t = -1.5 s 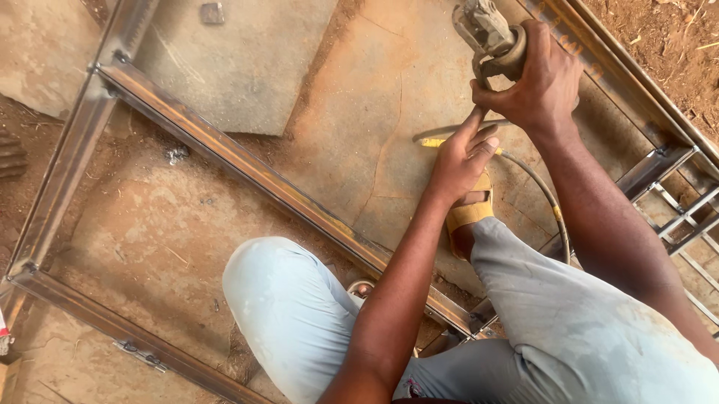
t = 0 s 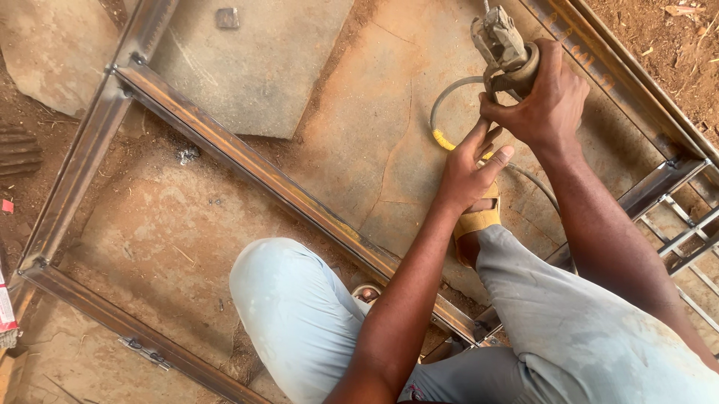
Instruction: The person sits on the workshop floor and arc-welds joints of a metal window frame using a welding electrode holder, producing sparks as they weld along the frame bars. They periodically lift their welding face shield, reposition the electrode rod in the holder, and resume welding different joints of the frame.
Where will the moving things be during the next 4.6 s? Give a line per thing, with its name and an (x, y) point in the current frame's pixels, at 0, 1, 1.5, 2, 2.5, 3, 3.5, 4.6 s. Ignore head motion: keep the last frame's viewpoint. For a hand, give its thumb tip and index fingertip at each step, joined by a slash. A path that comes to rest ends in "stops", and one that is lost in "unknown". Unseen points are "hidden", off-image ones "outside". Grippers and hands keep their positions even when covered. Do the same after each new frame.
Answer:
welding electrode holder with cable: (510, 58) (538, 56) (517, 55) (520, 53) (501, 60) (509, 53) (511, 54) (523, 79)
welding electrode rod: (486, 6) hidden hidden hidden (479, 6) (509, 4) hidden (505, 23)
left hand: (510, 150)/(486, 114) (514, 142)/(488, 96) (503, 136)/(479, 98) (502, 135)/(479, 96) (498, 142)/(474, 104) (500, 139)/(478, 101) (501, 140)/(480, 103) (511, 160)/(493, 123)
right hand: (482, 93)/(529, 40) (488, 79)/(546, 35) (478, 88)/(527, 47) (484, 90)/(531, 52) (476, 97)/(520, 55) (479, 93)/(524, 51) (475, 89)/(524, 43) (492, 112)/(541, 74)

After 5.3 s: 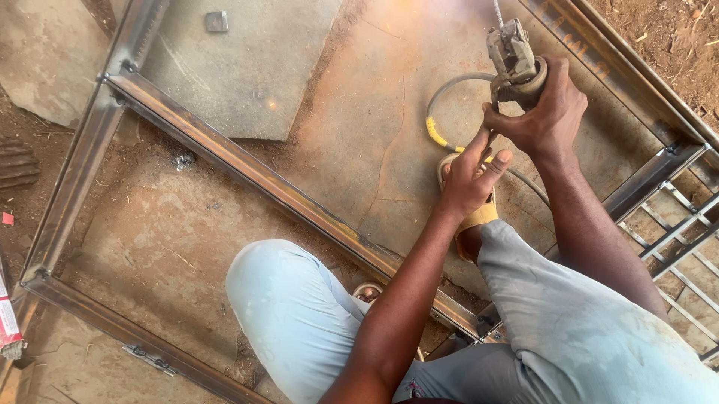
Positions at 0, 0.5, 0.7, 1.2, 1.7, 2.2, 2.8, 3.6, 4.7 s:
welding electrode holder with cable: (518, 70) (519, 70) (520, 70) (522, 68) (524, 65) (526, 65) (535, 58) (543, 59) (543, 96)
welding electrode rod: (498, 12) (498, 13) (500, 12) (502, 11) (506, 10) (509, 11) hidden hidden (528, 38)
left hand: (508, 152)/(488, 113) (508, 152)/(487, 111) (509, 152)/(489, 113) (509, 152)/(490, 112) (509, 153)/(491, 113) (511, 153)/(491, 111) (513, 152)/(495, 114) (517, 154)/(496, 116) (517, 173)/(500, 131)
right hand: (486, 103)/(534, 63) (484, 102)/(535, 60) (487, 103)/(536, 62) (491, 105)/(538, 67) (491, 104)/(539, 64) (493, 105)/(540, 63) (497, 98)/(546, 56) (498, 96)/(553, 53) (504, 128)/(555, 93)

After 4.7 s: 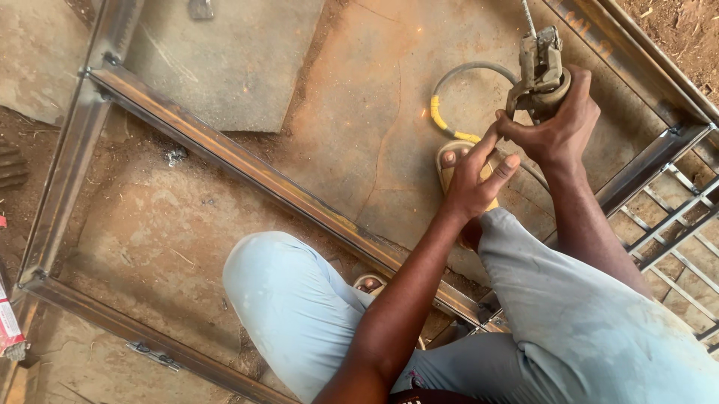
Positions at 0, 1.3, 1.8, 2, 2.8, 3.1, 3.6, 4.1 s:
welding electrode holder with cable: (544, 79) (541, 70) (544, 67) (545, 66) (555, 62) (594, 67) outside outside
left hand: (517, 159)/(500, 116) (517, 155)/(501, 111) (517, 154)/(501, 109) (517, 153)/(502, 109) (544, 135)/(519, 85) (550, 124)/(539, 82) outside/(705, 56) outside
right hand: (503, 113)/(556, 74) (502, 109)/(556, 71) (504, 105)/(552, 73) (504, 105)/(553, 73) (508, 102)/(561, 69) (530, 113)/(594, 61) (683, 85)/(685, 58) outside

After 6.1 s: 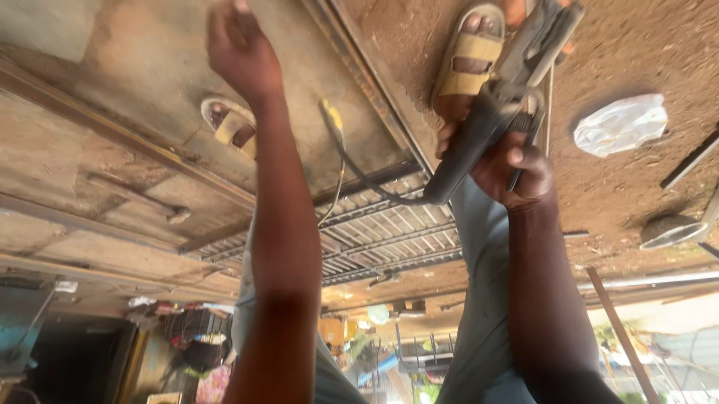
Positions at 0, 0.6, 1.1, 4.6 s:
welding electrode holder with cable: (500, 103) (501, 111) (489, 89) (530, 67)
left hand: outside (409, 153)/(418, 158) (440, 187)/(433, 163) unknown
right hand: (512, 153)/(466, 107) (530, 164)/(456, 111) (517, 149)/(452, 122) (500, 115)/(504, 90)

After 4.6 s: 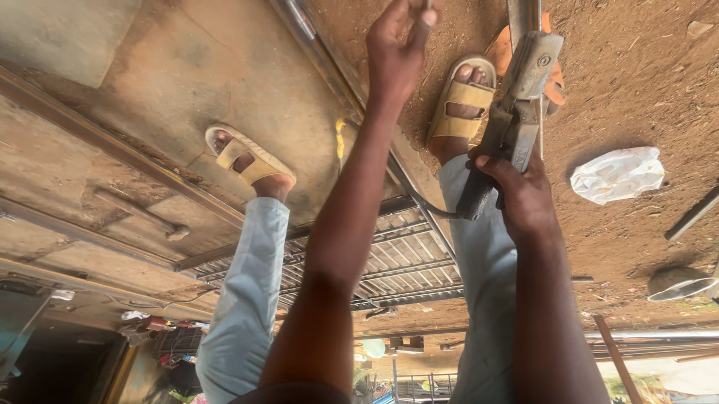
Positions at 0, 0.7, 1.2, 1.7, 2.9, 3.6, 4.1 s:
welding electrode holder with cable: (515, 118) (459, 137) (410, 137) (393, 142) (427, 121) (408, 100) (403, 112)
welding electrode rod: hidden (371, 77) (284, 96) (275, 111) (367, 38) hidden hidden
right hand: (485, 161)/(491, 137) (452, 188)/(431, 145) (402, 178)/(405, 156) (388, 178)/(397, 154) (424, 146)/(416, 132) (358, 114)/(416, 68) (356, 117)/(401, 91)

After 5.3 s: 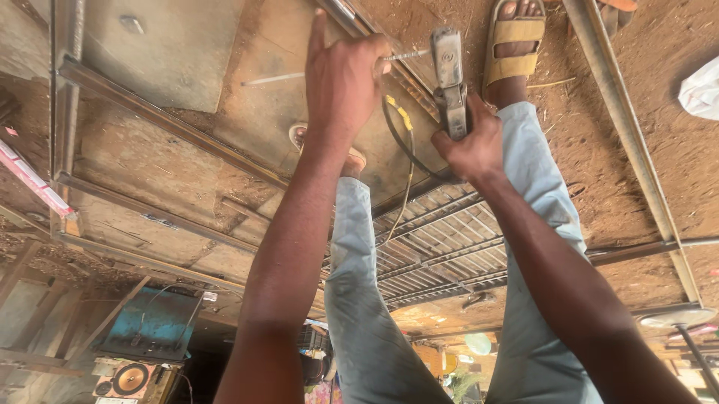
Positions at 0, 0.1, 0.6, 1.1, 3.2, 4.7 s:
welding electrode holder with cable: (451, 92) (450, 92) (484, 71) (485, 52) (435, 75) (417, 87)
welding electrode rod: (337, 68) (342, 67) hidden hidden (318, 32) (332, 74)
left hand: (389, 56)/(392, 48) (389, 58)/(390, 49) (457, 117)/(444, 87) (448, 119)/(438, 90) (294, 27)/(308, 25) (306, 75)/(315, 85)
right hand: (437, 132)/(450, 105) (436, 130)/(453, 105) (448, 91)/(487, 45) (454, 77)/(509, 27) (449, 121)/(421, 97) (418, 130)/(412, 99)

